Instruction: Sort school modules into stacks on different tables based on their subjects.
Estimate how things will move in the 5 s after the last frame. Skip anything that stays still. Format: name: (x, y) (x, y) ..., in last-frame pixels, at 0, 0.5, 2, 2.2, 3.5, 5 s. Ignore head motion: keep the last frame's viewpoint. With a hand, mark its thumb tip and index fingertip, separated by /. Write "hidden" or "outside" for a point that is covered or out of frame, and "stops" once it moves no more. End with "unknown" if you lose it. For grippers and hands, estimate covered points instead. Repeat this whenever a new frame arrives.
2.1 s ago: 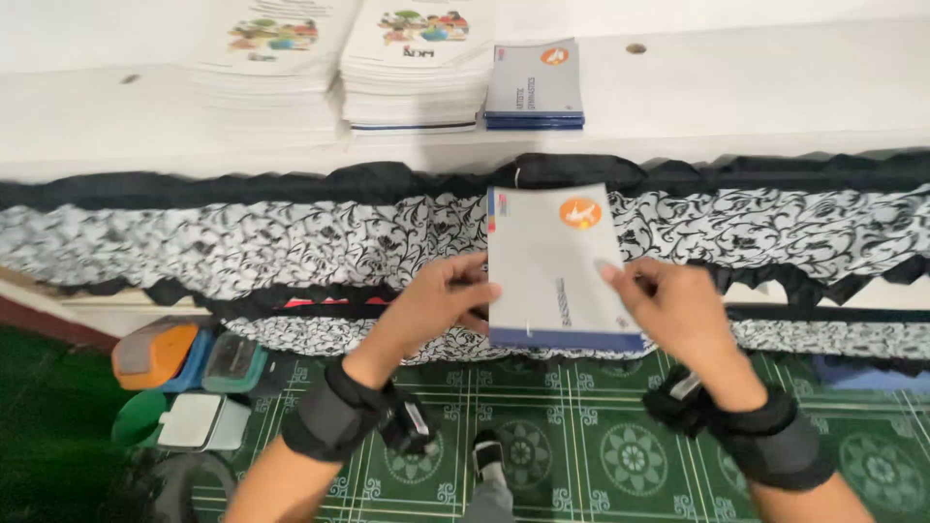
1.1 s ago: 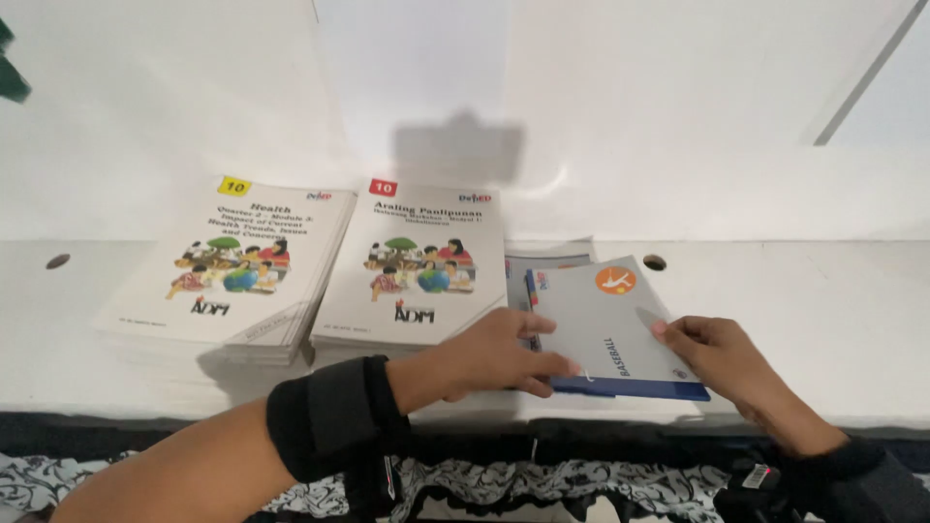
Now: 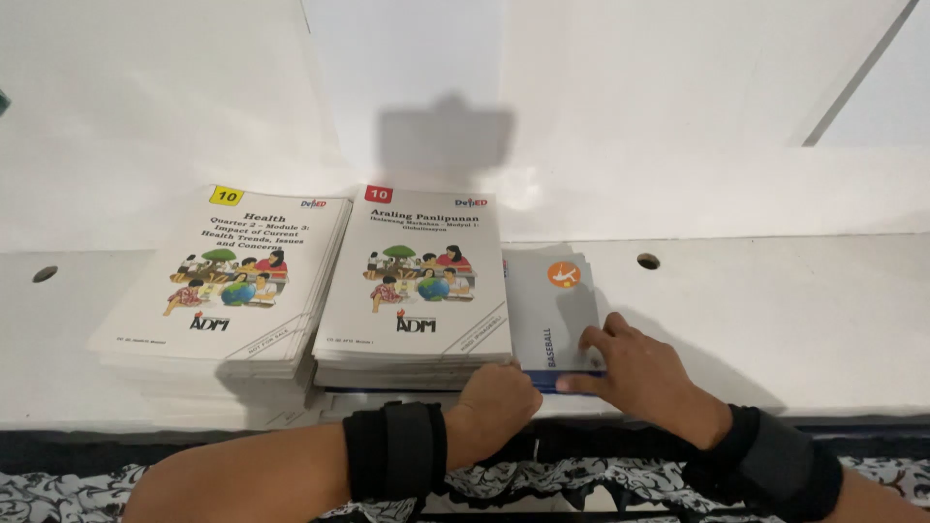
Baseball booklet: (552, 320) (533, 294) hidden hidden hidden hidden
left hand: (508, 410)/(508, 408) (490, 367)/(494, 344) unknown

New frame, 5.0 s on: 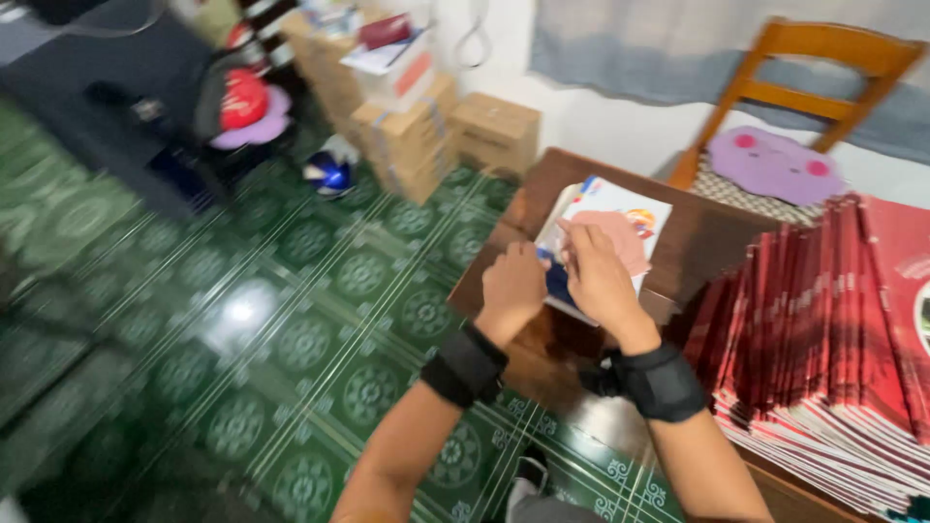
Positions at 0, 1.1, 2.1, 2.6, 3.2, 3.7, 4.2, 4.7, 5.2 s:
Rhythmic Gymnastics booklet: (606, 237) (603, 199) (650, 168) (656, 127) (615, 112) (591, 154) (586, 148) (590, 202) (585, 186)
round pink wiping cloth: (610, 241) (641, 223) (637, 176) (637, 174) (731, 195) (783, 208) (586, 211) (658, 142) (630, 158)
left hand: (547, 264)/(531, 257) (581, 207)/(581, 200) (588, 168)/(590, 148) (596, 146)/(583, 135) (547, 111)/(533, 103) (531, 139)/(515, 126) (578, 79)/(640, 125) (578, 186)/(613, 172) (581, 217)/(597, 204)
right hand: (568, 260)/(564, 224) (619, 233)/(638, 214) (619, 175)/(648, 148) (601, 176)/(680, 160) (715, 196)/(737, 183) (784, 224)/(795, 227) (587, 220)/(585, 194) (660, 141)/(720, 101) (616, 156)/(646, 143)

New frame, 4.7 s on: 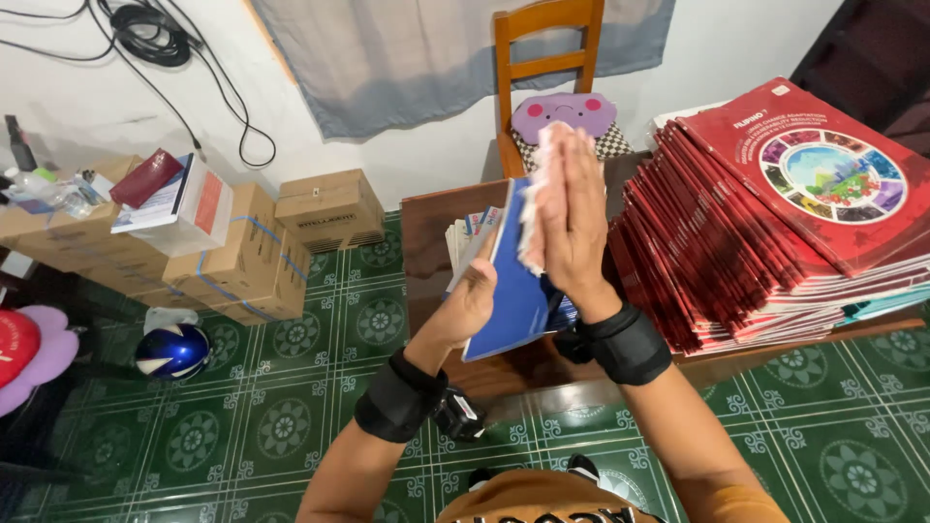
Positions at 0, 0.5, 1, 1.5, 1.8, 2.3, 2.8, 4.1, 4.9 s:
Rhythmic Gymnastics booklet: (511, 273) (504, 267) (490, 221) (515, 228) (537, 208) (562, 215) (708, 227) outside outside
round pink wiping cloth: (543, 196) (531, 224) (539, 236) hidden hidden hidden hidden hidden hidden
left hand: (488, 264)/(501, 227) (513, 290)/(514, 267) (461, 248)/(458, 218) (474, 261)/(479, 263) (466, 241)/(479, 224) (507, 251)/(502, 221) (631, 249)/(630, 218) outside outside
right hand: (546, 196)/(570, 137) (521, 232)/(532, 202) (546, 215)/(569, 215) (563, 226)/(552, 236) (585, 212)/(578, 227) (633, 232)/(621, 227) (788, 272)/(786, 259) outside outside

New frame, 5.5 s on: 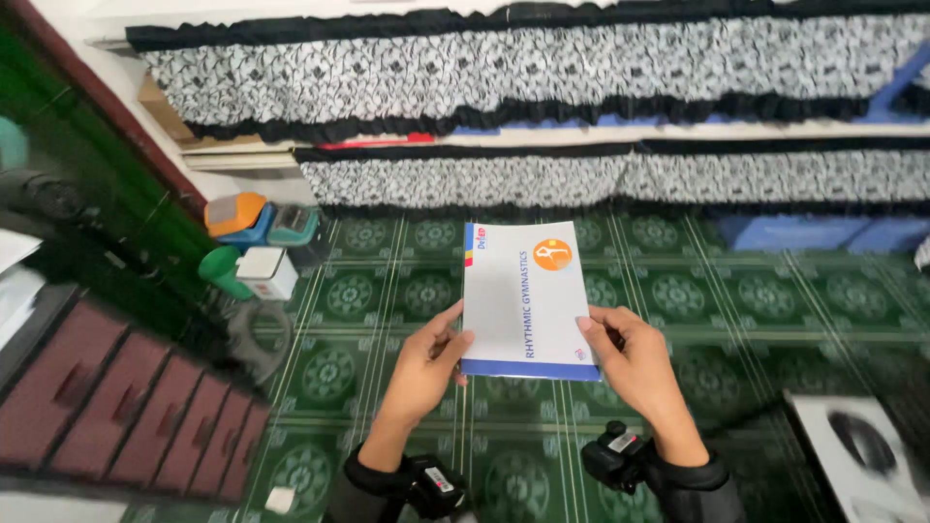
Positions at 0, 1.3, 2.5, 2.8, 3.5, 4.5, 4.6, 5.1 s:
Rhythmic Gymnastics booklet: (527, 299) (474, 22) (545, 22) (543, 11) (550, 9) outside outside hidden
left hand: (471, 335)/(465, 300) (449, 79)/(455, 63) (526, 66)/(521, 77) (530, 78)/(532, 76) (527, 90)/(529, 88) (414, 112)/(395, 94) (403, 134)/(379, 121) (401, 225)/(359, 235)
right hand: (585, 324)/(585, 313) (521, 74)/(526, 77) (586, 64)/(588, 76) (575, 59)/(586, 60) (566, 61)/(591, 47) (438, 94)/(433, 87) (426, 111)/(419, 107) (381, 186)/(360, 185)

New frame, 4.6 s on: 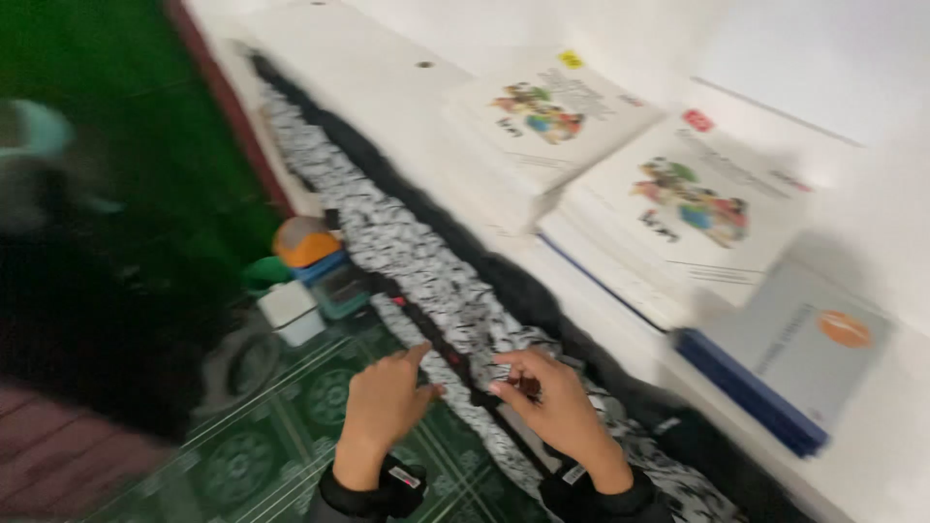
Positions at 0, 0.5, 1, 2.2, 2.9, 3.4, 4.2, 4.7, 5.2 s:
left hand: (443, 392)/(430, 343) outside outside unknown
right hand: (496, 385)/(496, 363) outside/(271, 499) outside unknown

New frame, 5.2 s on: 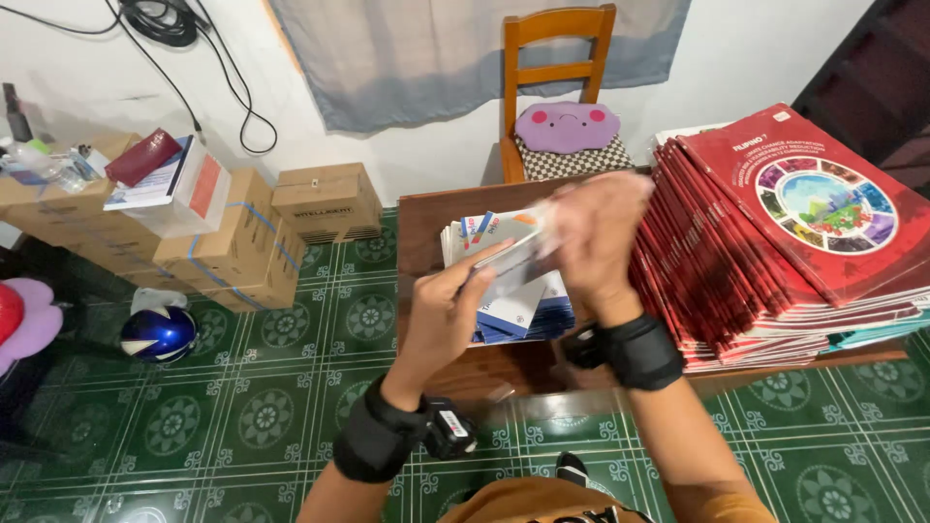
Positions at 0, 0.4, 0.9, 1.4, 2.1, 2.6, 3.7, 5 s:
Badminton booklet: (523, 247) (528, 222) (509, 191) (488, 250) (503, 236) (476, 267) (504, 235) (615, 270)
round pink wiping cloth: (584, 212) (586, 235) (513, 215) (616, 184) (487, 296) (531, 196) hidden hidden
left hand: (489, 271)/(499, 247) (468, 262)/(474, 234) (480, 237)/(485, 199) (425, 281)/(412, 241) (430, 228)/(503, 223) (466, 274)/(455, 228) (456, 261)/(447, 232) (553, 284)/(552, 244)
right hand: (564, 225)/(565, 200) (605, 213)/(597, 205) (499, 228)/(528, 172) (629, 189)/(646, 164) (466, 335)/(461, 283) (529, 202)/(530, 189) (549, 232)/(556, 251) (672, 278)/(676, 294)

